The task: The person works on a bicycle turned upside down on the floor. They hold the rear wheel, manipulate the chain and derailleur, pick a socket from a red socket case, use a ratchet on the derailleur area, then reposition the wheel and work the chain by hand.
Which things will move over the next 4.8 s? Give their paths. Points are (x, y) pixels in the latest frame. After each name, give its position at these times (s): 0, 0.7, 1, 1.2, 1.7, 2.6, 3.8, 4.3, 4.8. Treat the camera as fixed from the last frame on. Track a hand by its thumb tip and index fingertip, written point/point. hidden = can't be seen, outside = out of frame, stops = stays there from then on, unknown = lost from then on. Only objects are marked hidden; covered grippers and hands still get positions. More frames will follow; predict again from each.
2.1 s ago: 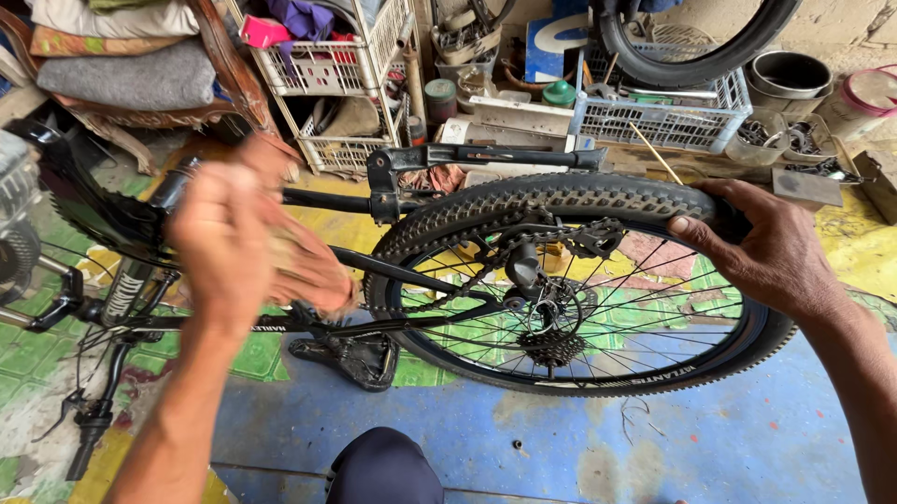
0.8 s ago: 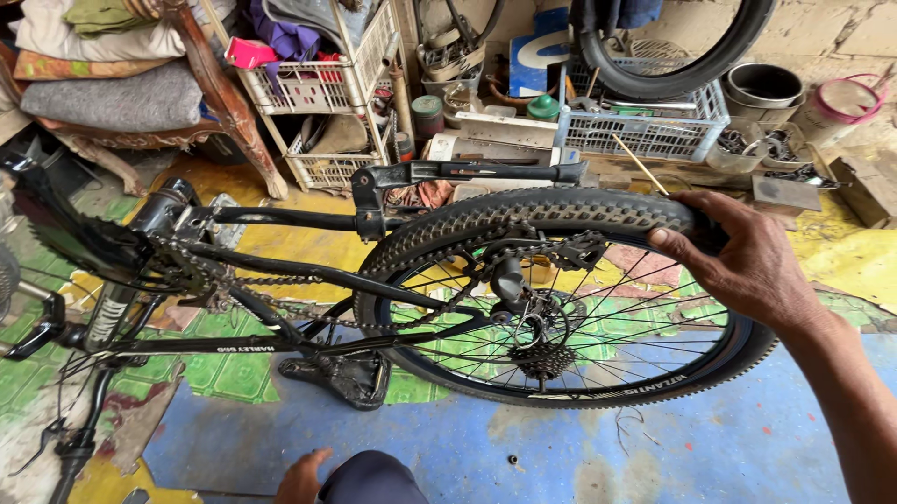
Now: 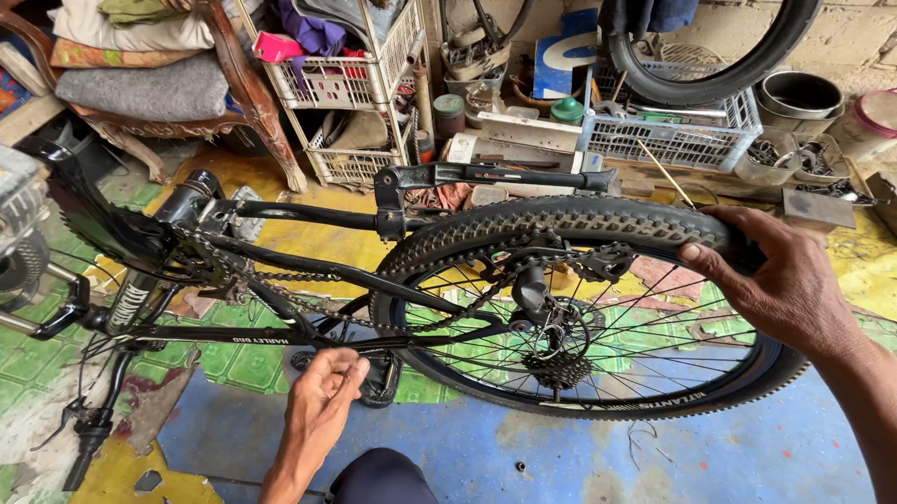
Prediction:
rear bicycle wheel with knobby tire: (582, 308) (584, 311) (583, 310) (580, 310) (580, 311) (580, 311) (570, 297) (549, 274) (533, 247)
bicycle chain: (385, 329) (382, 326) (387, 327) (395, 328) (401, 327) (332, 255) (350, 181) (339, 199) (271, 89)
left hand: (362, 365)/(357, 360) (360, 343)/(366, 332) (370, 340)/(380, 335) (374, 342)/(388, 336) (375, 340)/(390, 334) (316, 277)/(329, 249) (310, 198)/(317, 195) (331, 247)/(342, 246) (279, 195)/(318, 225)
right hand: (683, 257)/(711, 214) (687, 257)/(710, 212) (686, 258)/(717, 215) (686, 255)/(710, 212) (684, 256)/(709, 212) (683, 254)/(708, 210) (677, 265)/(708, 214) (683, 260)/(702, 233) (662, 252)/(662, 203)

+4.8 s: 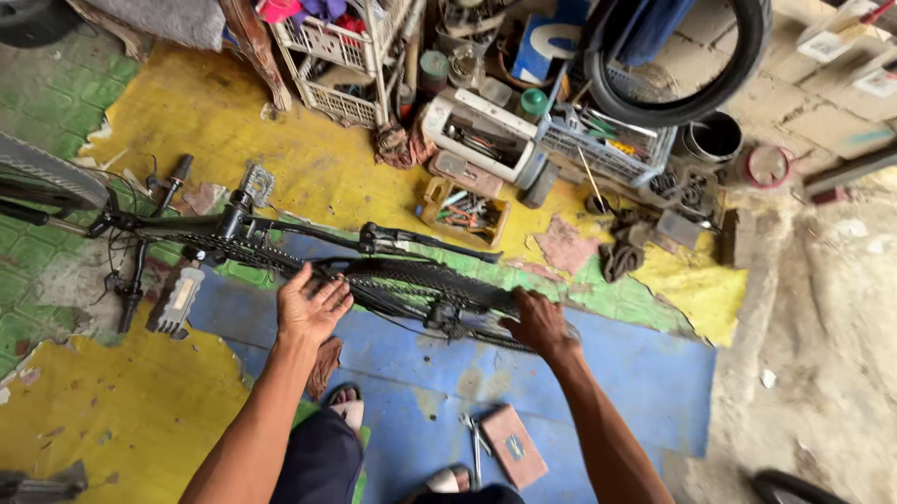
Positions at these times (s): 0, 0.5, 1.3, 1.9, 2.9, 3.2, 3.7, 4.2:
rear bicycle wheel with knobby tire: (442, 301) (428, 285) (446, 282) (451, 275) (452, 282) (450, 285) (460, 286) (463, 291)
bicycle chain: (322, 276) (328, 225) (328, 225) (328, 225) (348, 232) (340, 238) (341, 249) (324, 256)
left hand: (308, 263)/(326, 272) (362, 279)/(370, 278) (360, 273)/(354, 279) (469, 295)/(462, 297) (457, 281)/(456, 294) (458, 285)/(458, 296) (456, 296)/(466, 306) (463, 300)/(462, 308)
right hand: (499, 323)/(513, 292) (487, 313)/(496, 283) (489, 314)/(496, 281) (491, 307)/(498, 274) (493, 305)/(496, 281) (494, 305)/(498, 285) (499, 299)/(501, 281) (504, 297)/(509, 281)

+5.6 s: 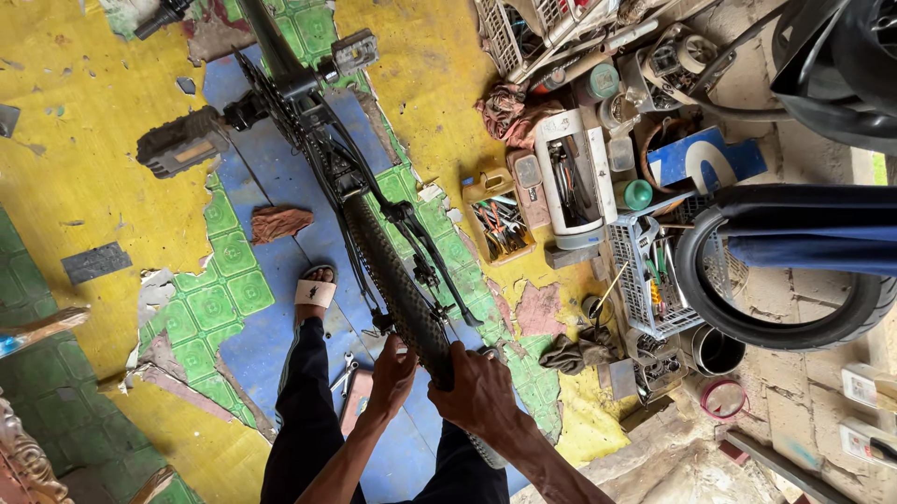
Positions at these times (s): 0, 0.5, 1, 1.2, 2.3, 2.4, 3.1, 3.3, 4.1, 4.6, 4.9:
rear bicycle wheel with knobby tire: (418, 322) (420, 323) (412, 325) (404, 325) (403, 324) (404, 321) (397, 309) (395, 306) (407, 308) stops
bicycle chain: (359, 259) (364, 271) (364, 285) (355, 289) (349, 283) (349, 283) (342, 282) stops
left hand: (420, 343)/(410, 337) (421, 340)/(412, 337) (416, 343)/(412, 339) (411, 339)/(402, 335) (405, 338)/(396, 335) stops
right hand: (434, 383)/(454, 365) (436, 377)/(462, 359) (449, 361)/(472, 349) (445, 360)/(468, 343) (446, 378)/(469, 354) (447, 372)/(473, 351) (445, 339)/(477, 326) (445, 331)/(476, 315) (471, 342)/(497, 319) (457, 358)/(487, 339) (458, 374)/(485, 354)

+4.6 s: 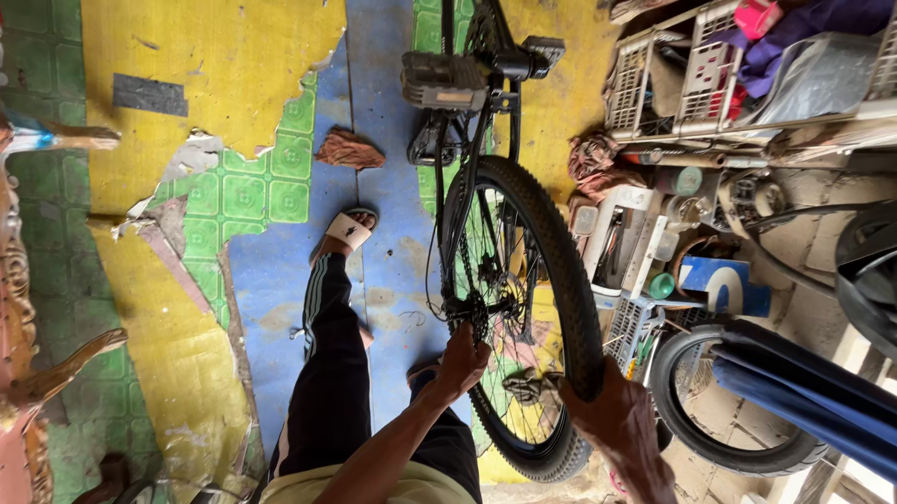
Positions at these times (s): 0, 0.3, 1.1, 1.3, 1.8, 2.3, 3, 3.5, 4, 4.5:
rear bicycle wheel with knobby tire: (519, 315) (517, 317) (530, 330) (536, 323) (554, 344) (574, 354) (549, 316) (534, 330) (527, 335) (525, 336)
bicycle chain: (467, 259) (469, 261) (484, 269) (488, 261) (534, 230) (594, 190) (594, 190) (594, 190) (502, 338) (495, 331)
left hand: (488, 333)/(476, 326) (488, 333)/(477, 327) (493, 334)/(482, 326) (489, 345)/(481, 325) (605, 309)/(599, 285) (575, 334)/(541, 305) (575, 222)/(570, 217) (458, 334)/(461, 327) (503, 351)/(476, 339) (495, 342)/(479, 335)
right hand: (565, 381)/(592, 375) (556, 394)/(582, 386) (554, 407)/(573, 411) (546, 410)/(570, 405) (546, 412)/(563, 401) (546, 418)/(566, 396) (552, 403)/(573, 397) stops

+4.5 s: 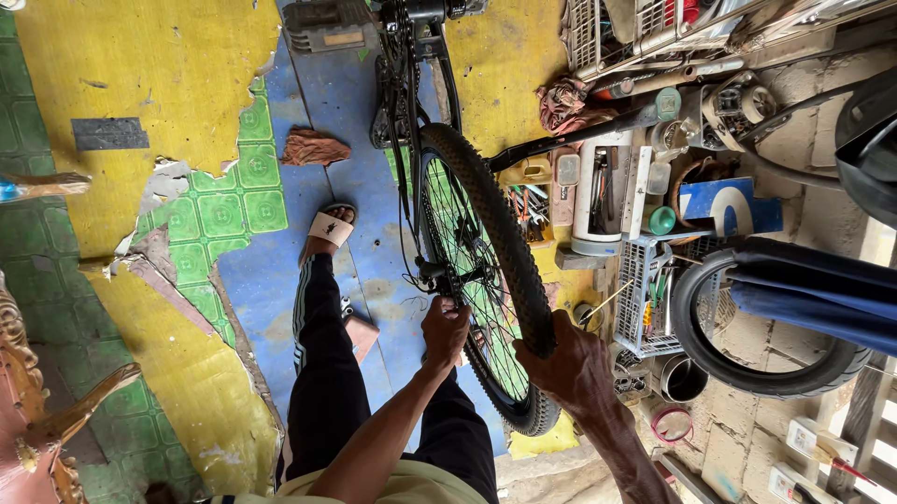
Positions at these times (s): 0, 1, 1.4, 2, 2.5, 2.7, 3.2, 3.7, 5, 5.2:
rear bicycle wheel with knobby tire: (486, 280) (502, 287) (507, 288) (516, 284) (523, 273) (520, 267) (509, 251) (503, 249) stops
bicycle chain: (451, 280) (444, 273) (441, 273) (441, 270) (438, 266) (436, 264) (430, 260) (421, 258) (434, 256) (431, 257)
black rear derailleur: (440, 283) (438, 277) (436, 278) (436, 277) (434, 276) (433, 276) (427, 276) stops
left hand: (471, 299)/(456, 296) (466, 297)/(455, 306) (467, 294)/(454, 304) (465, 293)/(455, 309) (462, 290)/(453, 306) (461, 291)/(451, 307) (454, 292)/(444, 309) (448, 292)/(438, 311) (448, 296)/(439, 313) (449, 299)/(439, 314)
right hand: (520, 345)/(549, 338) (544, 345)/(573, 338) (557, 351)/(587, 342) (577, 342)/(603, 330) (584, 314)/(613, 303) (585, 307)/(611, 294) (567, 287)/(601, 279) (560, 286)/(593, 279) stops

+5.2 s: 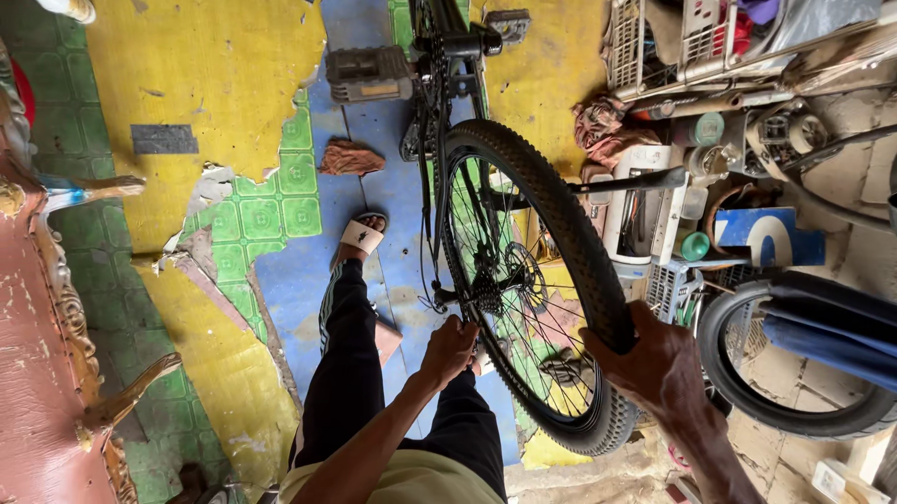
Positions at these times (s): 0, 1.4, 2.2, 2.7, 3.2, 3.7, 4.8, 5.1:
rear bicycle wheel with knobby tire: (533, 287) (496, 277) (490, 275) (483, 275) (480, 277) (477, 278) (478, 288) (478, 286)
bicycle chain: (464, 297) (461, 288) (451, 290) stops
left hand: (476, 325)/(465, 339) (480, 329)/(477, 326) (470, 330)/(465, 326) (466, 332)/(463, 326) (466, 333)/(462, 324) (467, 335)/(458, 324) (457, 321)/(454, 338) (457, 321)/(456, 336)
right hand: (592, 337)/(623, 335) (526, 312)/(556, 315) (525, 331)/(553, 325) (520, 320)/(552, 320) (517, 330)/(550, 330) (515, 323)/(552, 321) (508, 351)/(542, 347) (512, 337)/(544, 333)

